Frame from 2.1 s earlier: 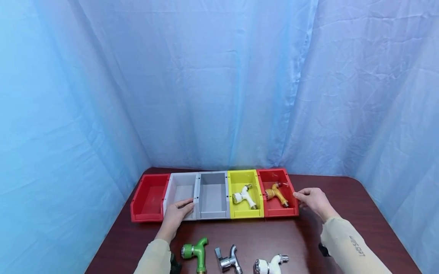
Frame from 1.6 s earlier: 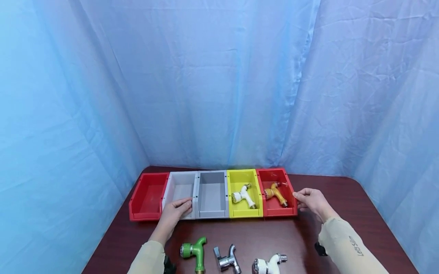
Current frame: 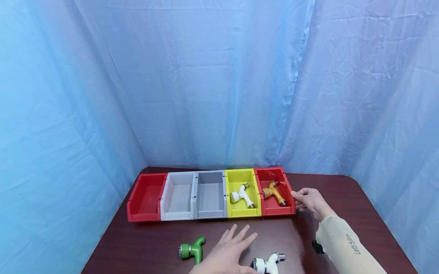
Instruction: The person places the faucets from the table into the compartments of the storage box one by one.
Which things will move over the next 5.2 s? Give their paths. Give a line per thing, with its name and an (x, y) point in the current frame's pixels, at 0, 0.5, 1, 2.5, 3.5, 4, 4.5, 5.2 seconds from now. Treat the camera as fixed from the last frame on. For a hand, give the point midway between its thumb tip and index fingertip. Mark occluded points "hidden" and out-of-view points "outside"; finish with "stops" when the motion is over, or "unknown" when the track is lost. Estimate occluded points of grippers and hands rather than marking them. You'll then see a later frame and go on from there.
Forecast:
white faucet: (269, 265) (269, 265) (272, 263) (262, 258) (262, 257) (258, 249) (247, 227) (231, 207)
left hand: (260, 251) (275, 265) (282, 273) (270, 271) (268, 273) (267, 264) (254, 242) (238, 219)

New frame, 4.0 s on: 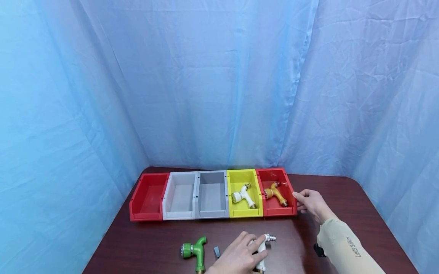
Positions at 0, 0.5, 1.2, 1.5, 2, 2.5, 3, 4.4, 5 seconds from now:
white faucet: (260, 249) (248, 227) (233, 207) (227, 201) (220, 196) (216, 193) stops
left hand: (268, 264) (256, 242) (240, 219) (235, 212) (228, 205) (224, 201) stops

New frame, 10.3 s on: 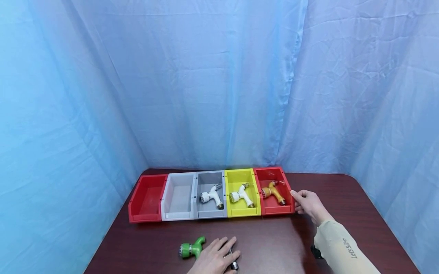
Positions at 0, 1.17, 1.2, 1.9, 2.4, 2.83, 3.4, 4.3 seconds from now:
chrome faucet: (231, 258) (220, 243) (220, 243) (219, 240) (218, 234) (216, 228) (213, 222) (207, 211)
left hand: (240, 261) (229, 255) (229, 255) (229, 252) (228, 245) (225, 238) (223, 233) (219, 219)

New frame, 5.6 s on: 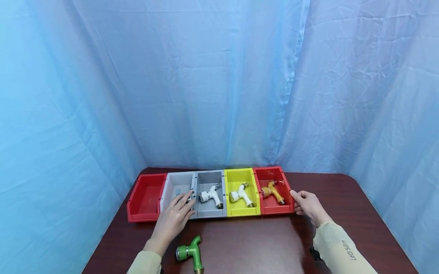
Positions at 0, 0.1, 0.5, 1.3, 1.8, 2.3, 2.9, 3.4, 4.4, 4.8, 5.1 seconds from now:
left hand: (197, 206) (196, 205) (194, 204) (191, 202) (190, 200) (189, 200) (190, 200) (190, 201) (189, 207) (187, 216) (190, 222)

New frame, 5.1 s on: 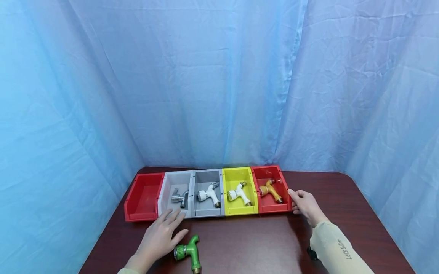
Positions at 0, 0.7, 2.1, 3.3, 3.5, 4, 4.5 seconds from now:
green faucet: (190, 250) (190, 250) (193, 250) (187, 236) (185, 231) (177, 215) (166, 206)
left hand: (188, 222) (197, 241) (206, 259) (199, 247) (197, 240) (188, 223) (176, 213)

